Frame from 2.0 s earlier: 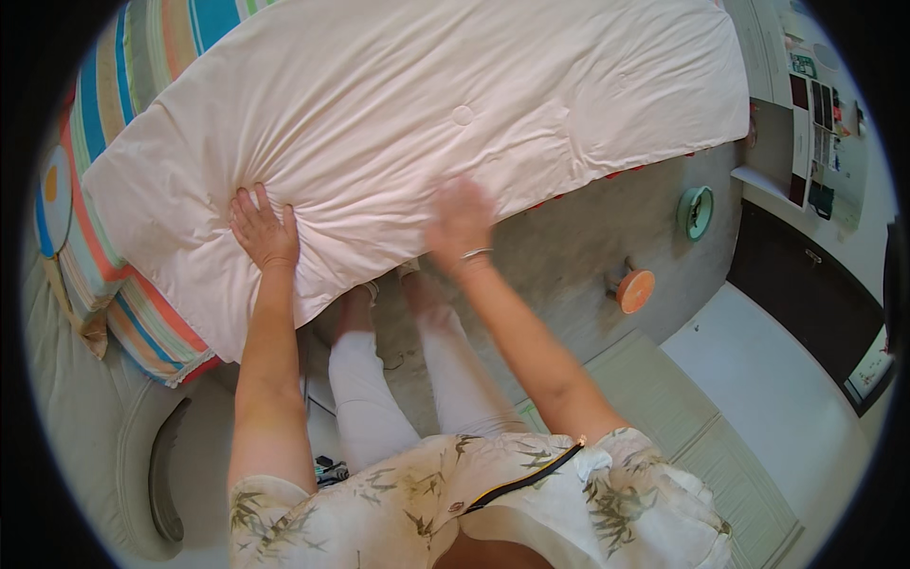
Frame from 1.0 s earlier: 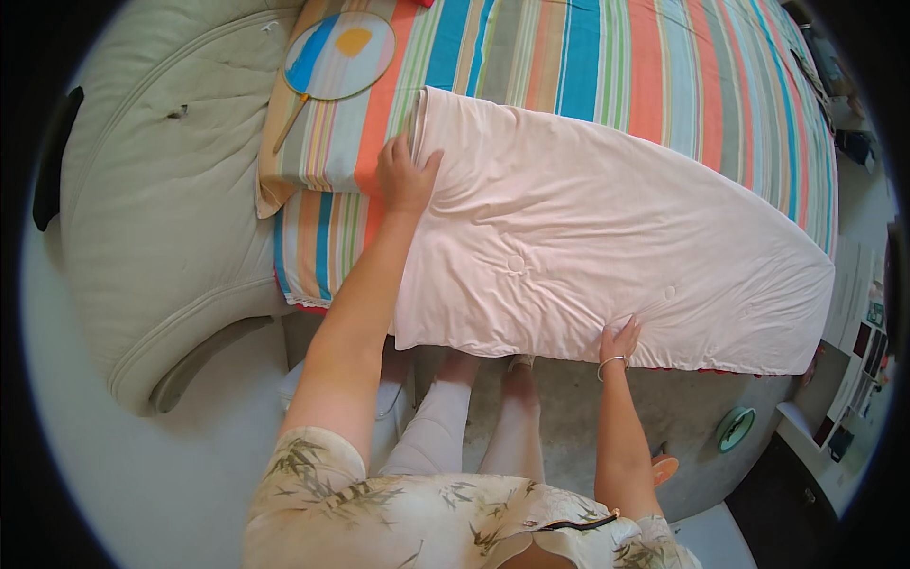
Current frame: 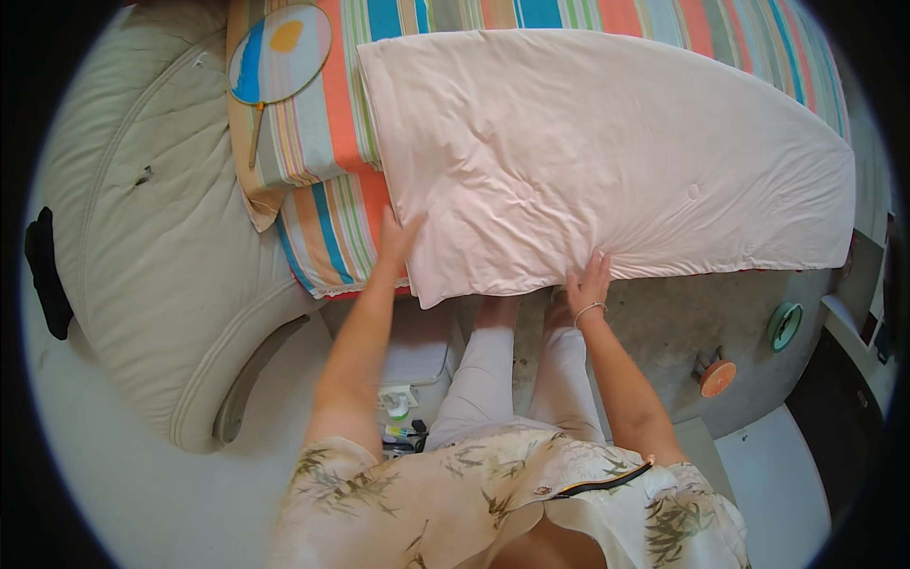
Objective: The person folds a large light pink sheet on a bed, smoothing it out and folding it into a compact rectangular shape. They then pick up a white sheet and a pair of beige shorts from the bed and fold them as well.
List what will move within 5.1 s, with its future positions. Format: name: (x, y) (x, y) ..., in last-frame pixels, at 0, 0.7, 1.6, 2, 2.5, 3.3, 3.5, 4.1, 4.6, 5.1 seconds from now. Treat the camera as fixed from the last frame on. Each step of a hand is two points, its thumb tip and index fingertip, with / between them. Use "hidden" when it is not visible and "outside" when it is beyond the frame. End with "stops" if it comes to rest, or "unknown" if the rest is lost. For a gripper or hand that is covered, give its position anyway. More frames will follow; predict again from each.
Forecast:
light pink quilted sheet: (626, 164) (645, 163) (655, 173) (684, 160) (682, 163) (704, 157) (706, 158) (716, 157) (699, 148) (699, 148)
left hand: (420, 213)/(400, 202) (476, 254)/(474, 252) (373, 48)/(366, 42) (598, 6)/(584, 1) (650, 91)/(637, 64) (642, 174)/(637, 137) (577, 205)/(549, 193) (593, 254)/(577, 248) (689, 232)/(694, 203) (779, 211)/(782, 188)
right hand: (569, 274)/(596, 251) (461, 306)/(488, 257) (522, 322)/(517, 299) (653, 290)/(651, 269) (690, 256)/(687, 250) (683, 263)/(683, 261) (684, 268)/(686, 262) (687, 250)/(694, 238) (772, 253)/(786, 241) (815, 237)/(826, 232)

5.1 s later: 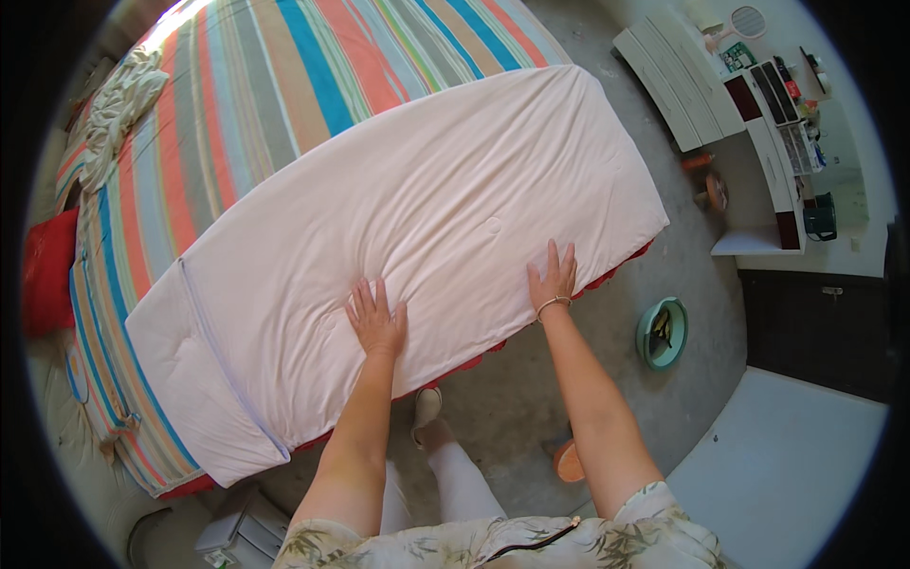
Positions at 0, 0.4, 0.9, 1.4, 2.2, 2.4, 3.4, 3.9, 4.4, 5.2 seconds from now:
light pink quilted sheet: (398, 249) (398, 249) (398, 249) (413, 243) (444, 234) (443, 227) (439, 231) (353, 271) (337, 293) (316, 296)
left hand: (401, 306)/(375, 280) (395, 315)/(372, 287) (378, 318)/(363, 289) (520, 249)/(496, 223) (564, 247)/(538, 217) (559, 251)/(538, 221) (547, 258)/(520, 246) (393, 288)/(415, 291) (412, 345)/(395, 334) (412, 335)/(396, 327)
right hand: (529, 270)/(551, 243) (521, 259)/(542, 236) (509, 262)/(531, 237) (649, 228)/(647, 233) (679, 194)/(673, 189) (678, 185)/(674, 178) (669, 182)/(677, 186) (467, 307)/(476, 291) (452, 229)/(465, 200) (386, 164)/(391, 132)

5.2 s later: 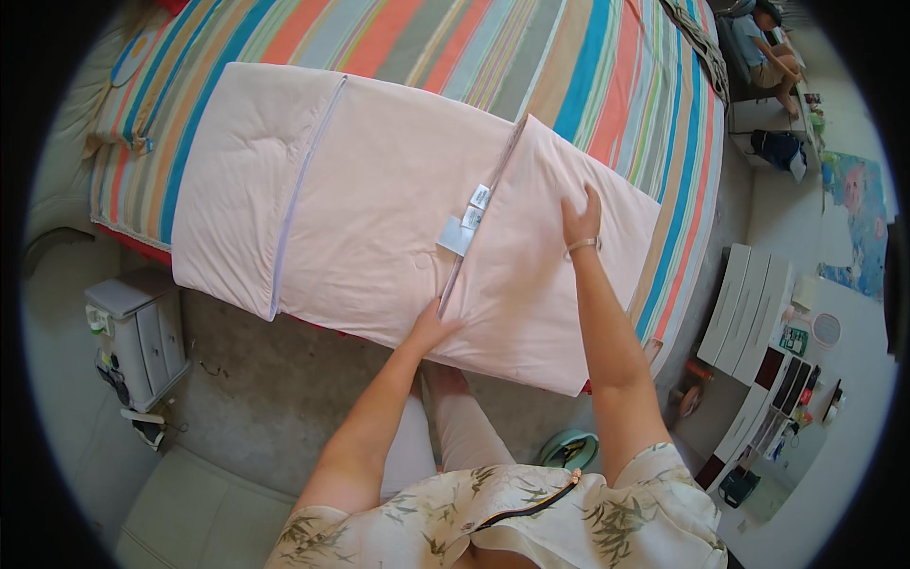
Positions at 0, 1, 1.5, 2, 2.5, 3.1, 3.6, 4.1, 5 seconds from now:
light pink quilted sheet: (405, 213) (392, 223) (376, 214) (380, 214) (412, 220) (421, 215) (418, 218) (413, 220) (427, 226)
left hand: (461, 319)/(449, 300) (436, 280)/(430, 265) (298, 245)/(280, 208) (309, 218)/(310, 191) (377, 225)/(359, 184) (385, 132)/(383, 115) (397, 252)/(384, 208) (359, 317)/(358, 283) (392, 248)/(388, 204)
right hand: (565, 202)/(588, 186) (584, 338)/(598, 346) (451, 244)/(482, 221) (442, 254)/(471, 224) (441, 262)/(468, 231) unknown

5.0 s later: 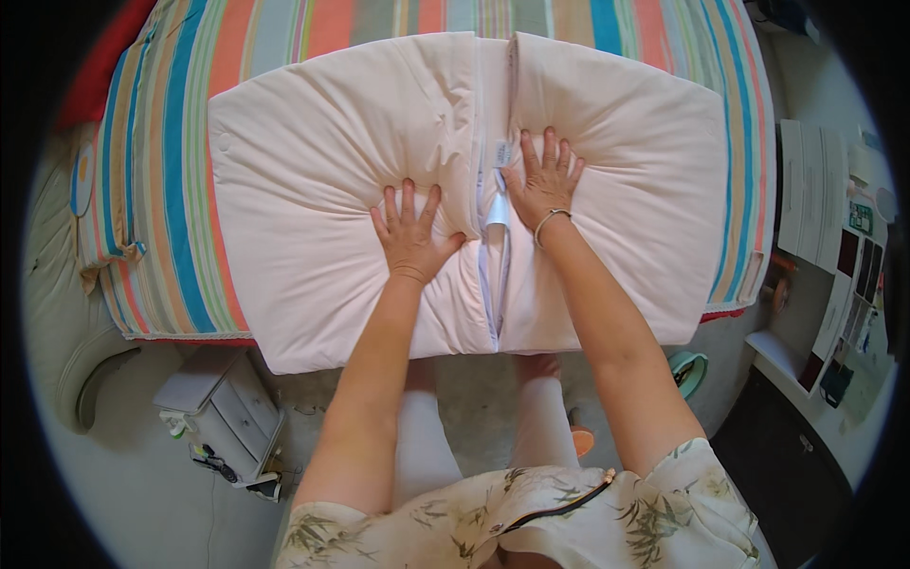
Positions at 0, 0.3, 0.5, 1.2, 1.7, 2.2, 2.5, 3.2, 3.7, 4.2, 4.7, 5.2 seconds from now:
light pink quilted sheet: (491, 196) (491, 196) (491, 196) (532, 202) (522, 204) (539, 217) (539, 217) (516, 234) (454, 246) (380, 255) (339, 241) (312, 238)
left hand: (458, 240)/(435, 191) (471, 298)/(465, 260) (462, 346)/(455, 314) (661, 289)/(652, 255) (593, 322)/(581, 290) (684, 297)/(678, 276) (692, 295)/(682, 271) (629, 339)/(623, 320) (569, 377)/(550, 359) (395, 407)/(375, 383) (264, 338)/(259, 325) (255, 306)/(231, 295)
right hand: (508, 173)/(527, 136) (523, 263)/(539, 224) (562, 329)/(569, 299) (677, 291)/(672, 282) (675, 301)/(667, 299) (731, 197)/(718, 191) (702, 146)/(695, 133) (676, 84)/(670, 75) (576, 22)/(577, 14) (369, 3)/outside (236, 97)/(250, 84) (263, 134)/(255, 109)

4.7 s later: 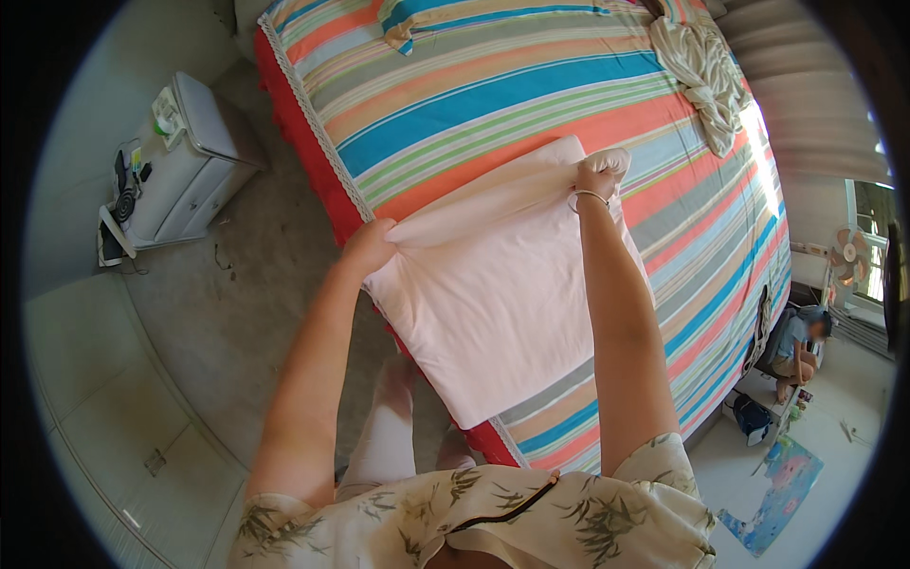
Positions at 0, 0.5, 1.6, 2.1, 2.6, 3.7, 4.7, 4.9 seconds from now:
light pink quilted sheet: (505, 284) (499, 262) (522, 269) (514, 272) (512, 270) (533, 160) (506, 161) (508, 172)
left hand: (393, 247)/(397, 233) (420, 227)/(420, 197) (459, 261)/(467, 226) (414, 236)/(403, 201) (510, 169)/(495, 176) (486, 61)/(469, 45) (387, 130)/(396, 119) (384, 140)/(388, 121)
right hand: (587, 163)/(593, 170) (555, 187)/(570, 172) (530, 289)/(557, 272) (533, 379)/(544, 372) (566, 344)/(560, 346) (597, 233)/(613, 247) (476, 315)/(489, 306) (461, 308)/(468, 312)

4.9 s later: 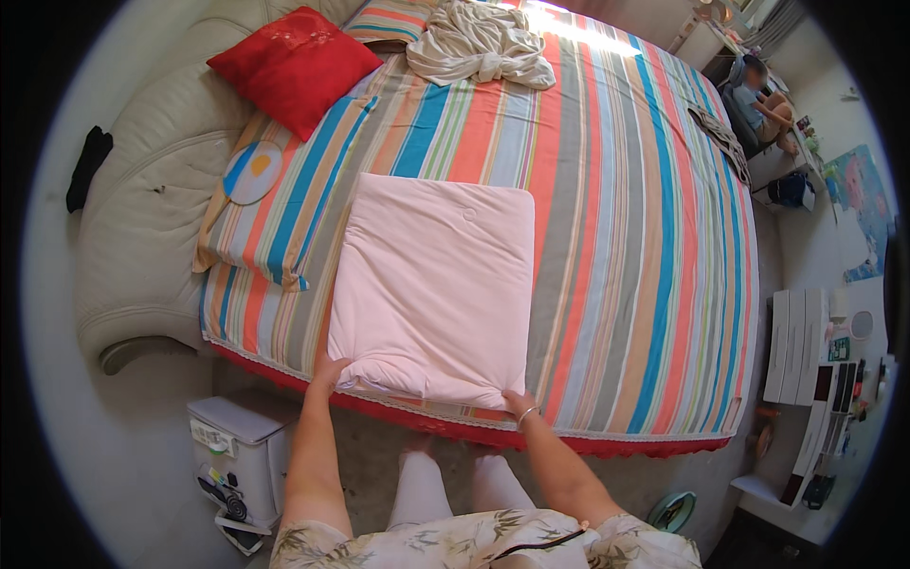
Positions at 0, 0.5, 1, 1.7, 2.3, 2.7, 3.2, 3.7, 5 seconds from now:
light pink quilted sheet: (435, 290) (438, 294) (438, 294) (467, 311) (542, 321) (533, 322) (547, 319) (527, 371) (563, 410)
left hand: (348, 359)/(339, 343) (348, 362)/(352, 361) (356, 383)/(352, 366) (415, 409)/(422, 409) (452, 322)/(437, 303) (424, 331)/(405, 315) (458, 342)/(455, 332) (435, 393)/(431, 386) (417, 358)/(432, 348)
right hand: (500, 392)/(509, 387) (519, 381)/(520, 387) (520, 385)/(514, 394) (572, 365)/(580, 357) (616, 374)/(625, 381) (599, 401)/(584, 403) (590, 394)/(580, 393) (611, 422)/(597, 420) (666, 422)/(648, 412)

